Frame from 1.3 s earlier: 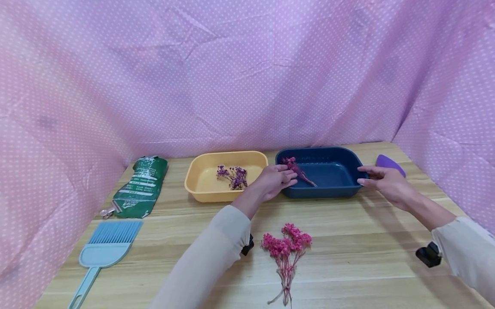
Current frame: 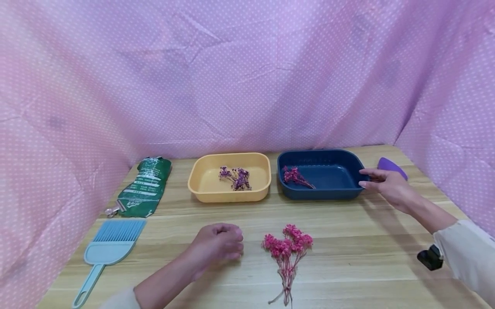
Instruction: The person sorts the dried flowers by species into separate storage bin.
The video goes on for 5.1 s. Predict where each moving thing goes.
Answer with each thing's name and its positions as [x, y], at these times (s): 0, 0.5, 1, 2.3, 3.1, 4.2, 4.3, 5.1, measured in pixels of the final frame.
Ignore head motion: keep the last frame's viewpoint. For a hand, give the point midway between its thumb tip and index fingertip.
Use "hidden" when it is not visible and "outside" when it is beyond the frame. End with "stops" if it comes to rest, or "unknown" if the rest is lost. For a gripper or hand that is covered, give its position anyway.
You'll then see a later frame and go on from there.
pink dried flower sprig: [276, 252] [276, 252] [276, 252] [279, 249] [277, 241] [272, 222] [270, 221] [268, 214]
pink dried flower bunch with twine: [293, 257] [293, 257] [293, 257] [293, 257] [293, 254] [295, 265] [294, 267] [287, 273]
left hand: [240, 235] [250, 264] [271, 272] [285, 277] [267, 265] [270, 247] [270, 246] [270, 230]

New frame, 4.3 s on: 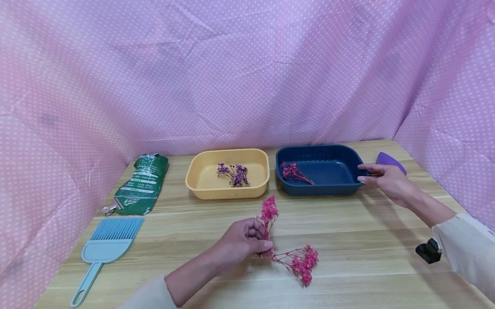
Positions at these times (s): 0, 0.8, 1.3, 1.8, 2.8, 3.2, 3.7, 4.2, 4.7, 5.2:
pink dried flower sprig: [268, 218] [267, 212] [273, 189] [284, 171] [290, 165] [292, 164] [290, 164] [290, 160] [295, 161] [293, 171]
left hand: [269, 244] [268, 228] [277, 201] [288, 178] [296, 169] [300, 170] [291, 167] [295, 167] [298, 168] [291, 176]

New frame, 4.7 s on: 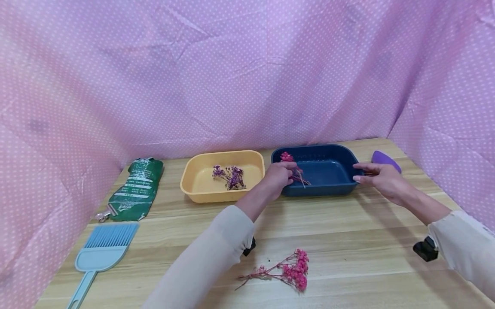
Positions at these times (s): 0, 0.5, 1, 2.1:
pink dried flower sprig: [289, 162] [288, 172] stops
pink dried flower bunch with twine: [283, 271] [283, 271] [283, 271] [283, 226]
left hand: [293, 169] [286, 177] [268, 211] [274, 250]

